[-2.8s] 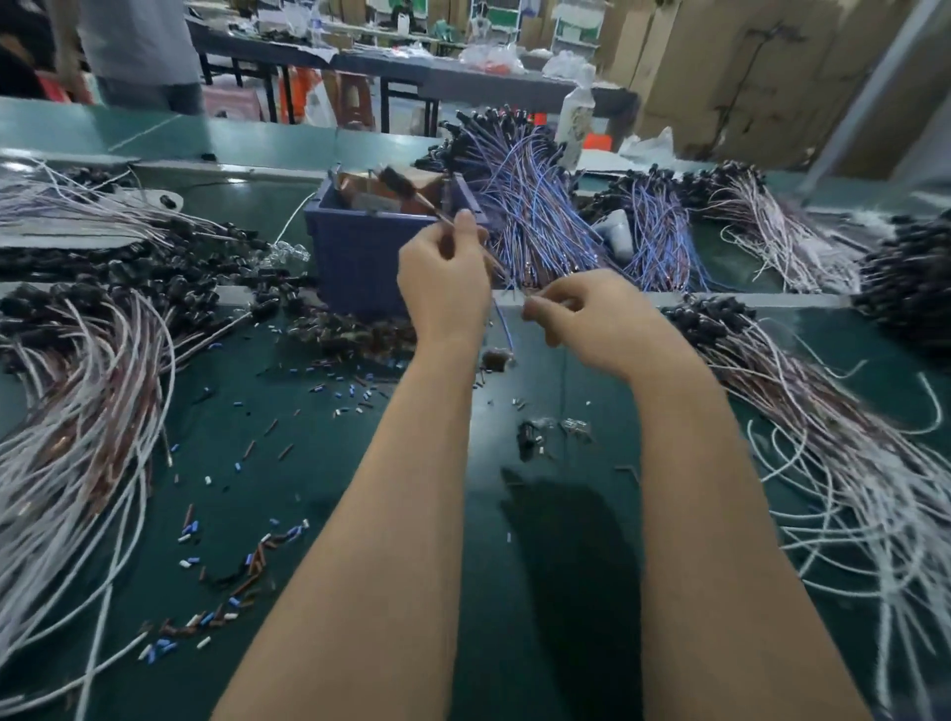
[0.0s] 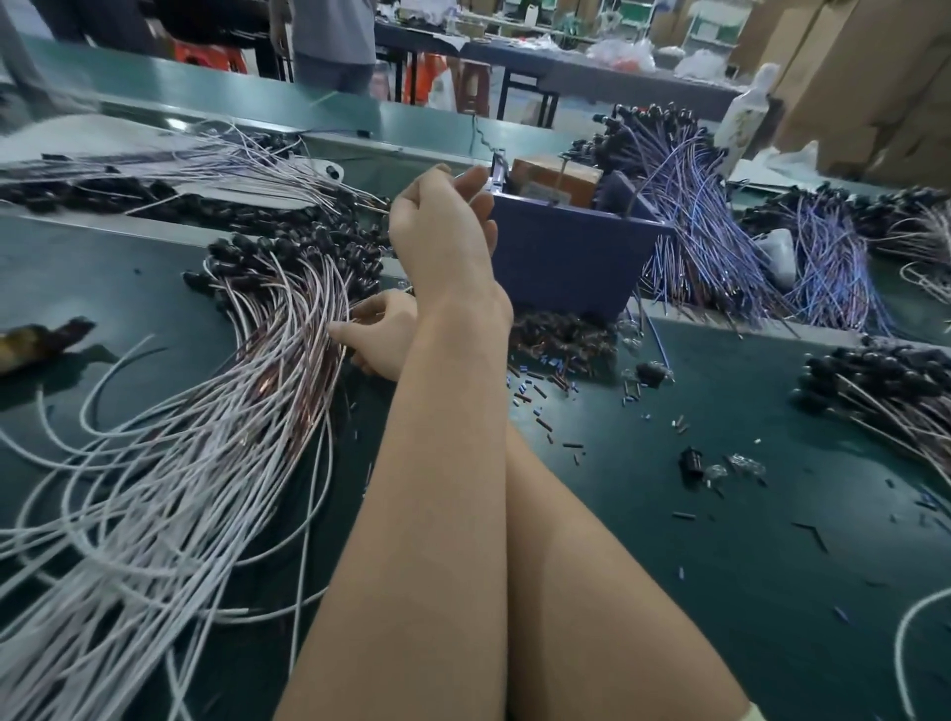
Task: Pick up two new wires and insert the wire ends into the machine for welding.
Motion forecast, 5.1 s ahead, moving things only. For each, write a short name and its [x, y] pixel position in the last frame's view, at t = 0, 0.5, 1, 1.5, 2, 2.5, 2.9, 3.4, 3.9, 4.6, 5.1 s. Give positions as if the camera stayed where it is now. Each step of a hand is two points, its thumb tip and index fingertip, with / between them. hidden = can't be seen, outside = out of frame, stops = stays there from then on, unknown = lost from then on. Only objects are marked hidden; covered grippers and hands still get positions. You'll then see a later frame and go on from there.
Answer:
white and brown wire pair with black socket: hidden hidden [577, 228] [609, 354] [619, 358] [584, 470] [581, 510] [578, 535] [581, 524] [583, 503] [596, 471]

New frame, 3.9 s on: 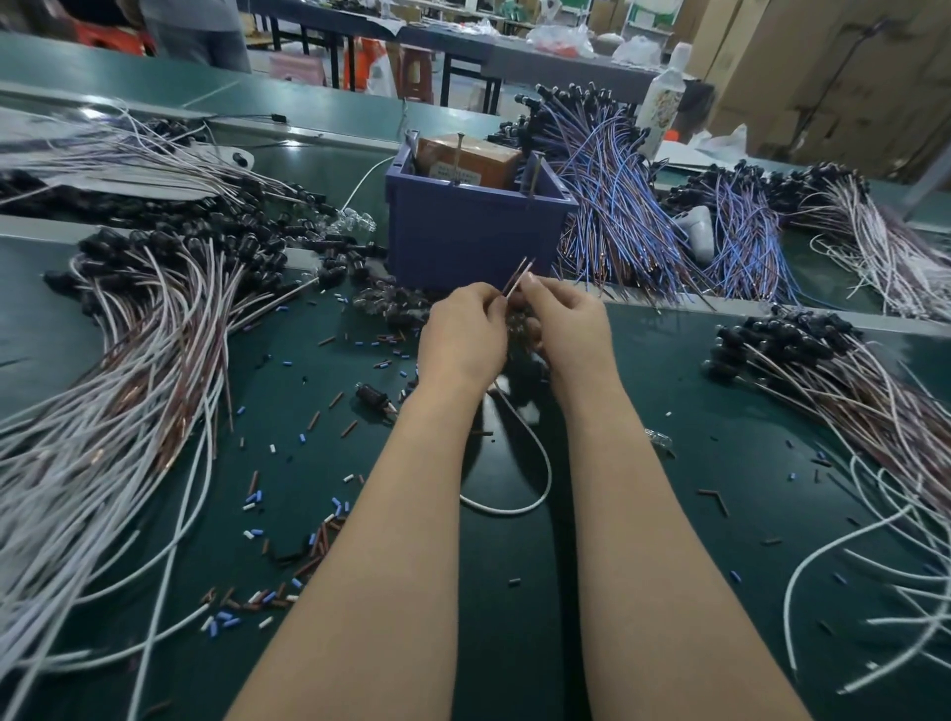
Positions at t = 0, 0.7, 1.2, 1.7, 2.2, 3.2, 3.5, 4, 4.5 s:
white and brown wire pair with black socket: [501, 511] [504, 490] [512, 456] [511, 445] [509, 443] [509, 434] [510, 432] [511, 430] [514, 426]
left hand: [499, 290]/[510, 301] [464, 296]/[468, 299] [461, 294]/[466, 278] [466, 291]/[461, 264] [472, 283]/[467, 257] [480, 277]/[470, 249] [477, 274]/[460, 238] [470, 275]/[445, 235] [469, 280]/[439, 242]
right hand: [523, 280]/[511, 287] [520, 310]/[511, 299] [534, 290]/[537, 280] [528, 298]/[530, 236] [541, 282]/[539, 251] [538, 294]/[533, 246] stops

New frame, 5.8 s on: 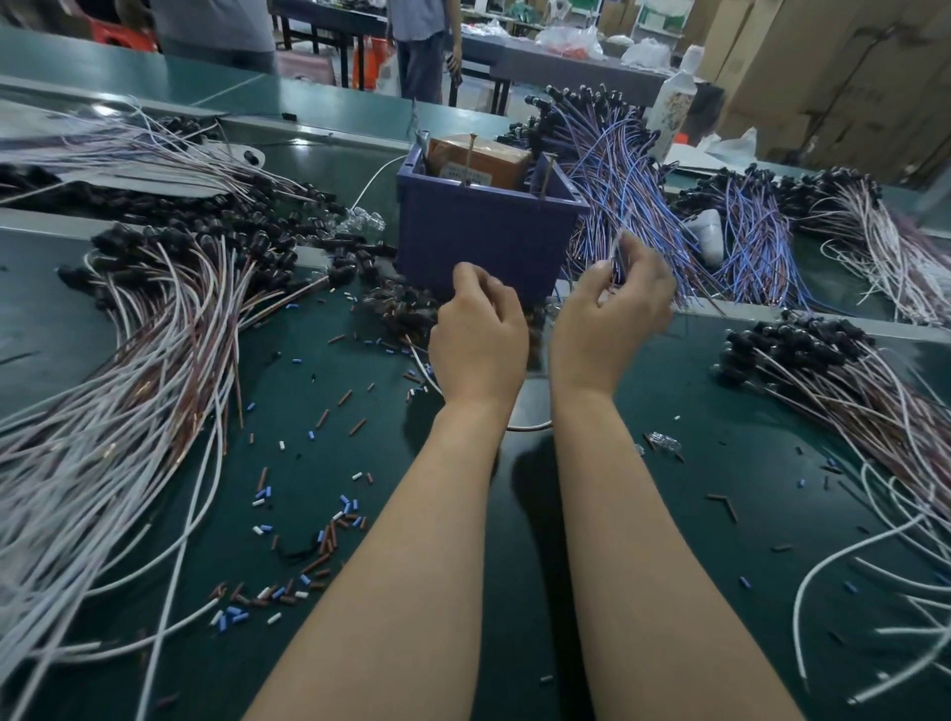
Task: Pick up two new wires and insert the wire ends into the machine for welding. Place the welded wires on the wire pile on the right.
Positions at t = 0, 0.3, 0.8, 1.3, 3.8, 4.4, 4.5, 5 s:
white and brown wire pair with black socket: [523, 428] [509, 425] [507, 293] [695, 247] hidden hidden hidden hidden
white and brown wire pair with black socket: hidden hidden hidden hidden [295, 331] [452, 275] [461, 236] [490, 196]
left hand: [492, 274]/[495, 284] [411, 254]/[426, 249] [482, 226]/[495, 300] [665, 139]/[701, 160] [305, 160]/[313, 142] [527, 229]/[535, 259] [505, 225]/[510, 236] [494, 193]/[514, 213]
right hand: [602, 268]/[617, 240] [462, 336]/[452, 331] [515, 263]/[519, 266] [754, 243]/[703, 272] [369, 252]/[363, 237] [603, 230]/[600, 224] [587, 243]/[573, 245] [505, 228]/[498, 267]

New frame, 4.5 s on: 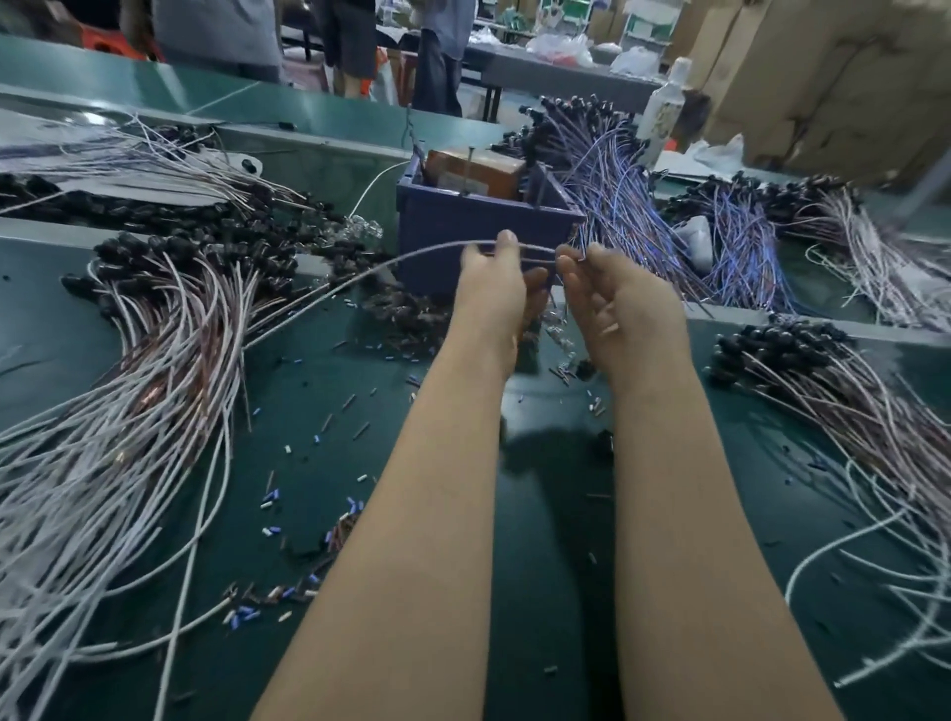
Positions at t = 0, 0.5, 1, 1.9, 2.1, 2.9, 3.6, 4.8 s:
white and brown wire pair with black socket: [461, 244] [489, 207] [506, 249] [518, 399] [500, 402] [494, 369] [494, 375] [881, 230]
left hand: [504, 234]/[507, 244] [493, 203]/[512, 223] [479, 209]/[497, 223] [533, 300]/[541, 322] [476, 254]/[492, 275] [466, 256]/[476, 241] [472, 251]/[486, 239] [904, 18]/[939, 27]
right hand: [583, 251]/[569, 253] [504, 237]/[498, 275] [515, 262]/[503, 275] [596, 253]/[577, 244] [577, 287]/[556, 264] [557, 262]/[555, 234] [550, 267]/[534, 256] [898, 169]/[835, 221]

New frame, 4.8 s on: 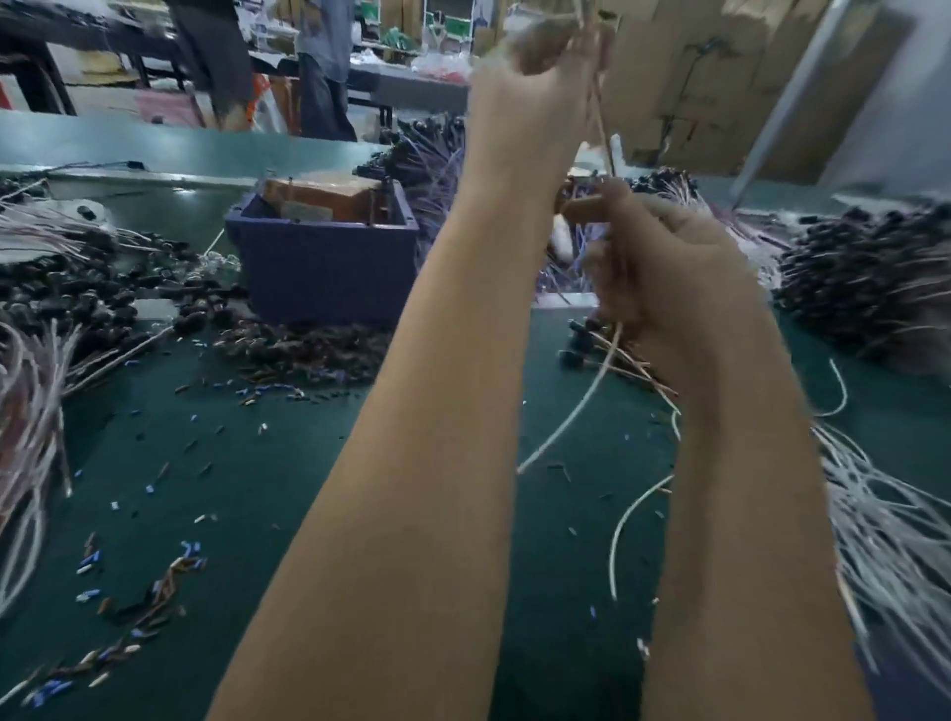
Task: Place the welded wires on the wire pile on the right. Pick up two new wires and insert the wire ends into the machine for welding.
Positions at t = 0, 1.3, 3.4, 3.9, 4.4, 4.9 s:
white and brown wire pair with black socket: hidden hidden hidden hidden [290, 216] [364, 358]
left hand: [586, 53]/[602, 60] [206, 217]/[209, 197] [173, 214]/[174, 195] [281, 116]/[297, 149] [319, 216]/[359, 230] [382, 323]/[379, 357]
right hand: [609, 173]/[575, 219] [275, 333]/[262, 348] unknown

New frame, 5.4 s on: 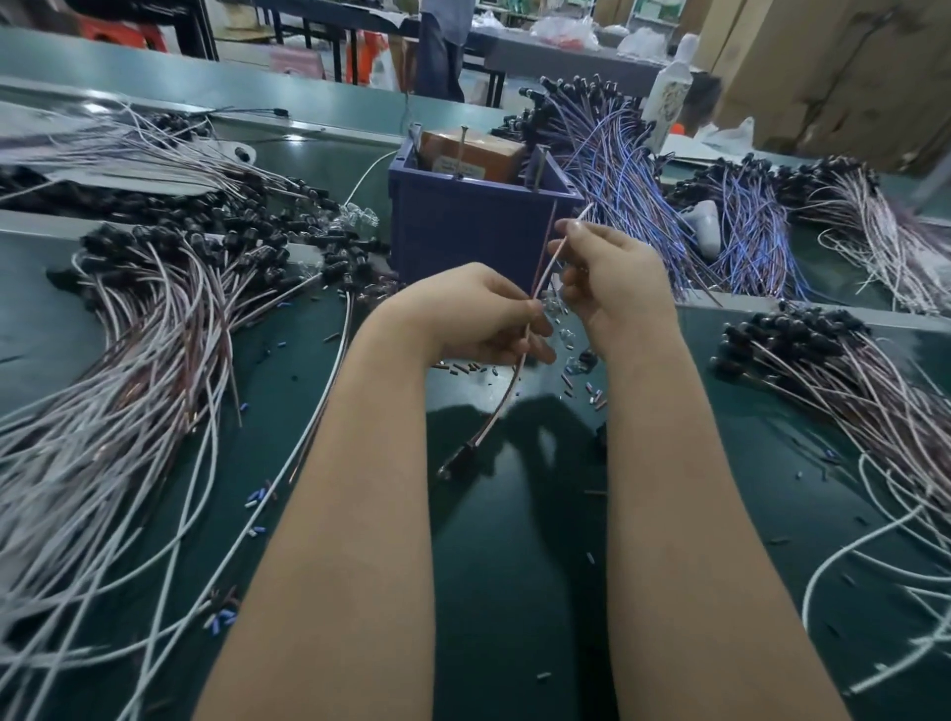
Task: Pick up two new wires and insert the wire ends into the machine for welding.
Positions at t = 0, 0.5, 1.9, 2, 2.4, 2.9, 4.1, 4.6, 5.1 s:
white and brown wire pair with black socket: [528, 327] [508, 314] [504, 447] [504, 448] [506, 446] [505, 446] [507, 443] [506, 442] [511, 429]
left hand: [539, 303]/[547, 333] [498, 251]/[524, 273] [459, 244]/[468, 264] [464, 243]/[473, 263] [469, 237]/[477, 264] [481, 246]/[491, 269] [483, 250]/[492, 271] [464, 240]/[471, 257] [480, 297]/[485, 301]
right hand: [567, 226]/[556, 231] [526, 341]/[521, 353] [545, 245]/[532, 236] [559, 250]/[541, 253] [540, 242]/[530, 234] [549, 249]/[534, 240] [554, 242]/[545, 230] [552, 242]/[542, 227] [536, 204]/[522, 201]

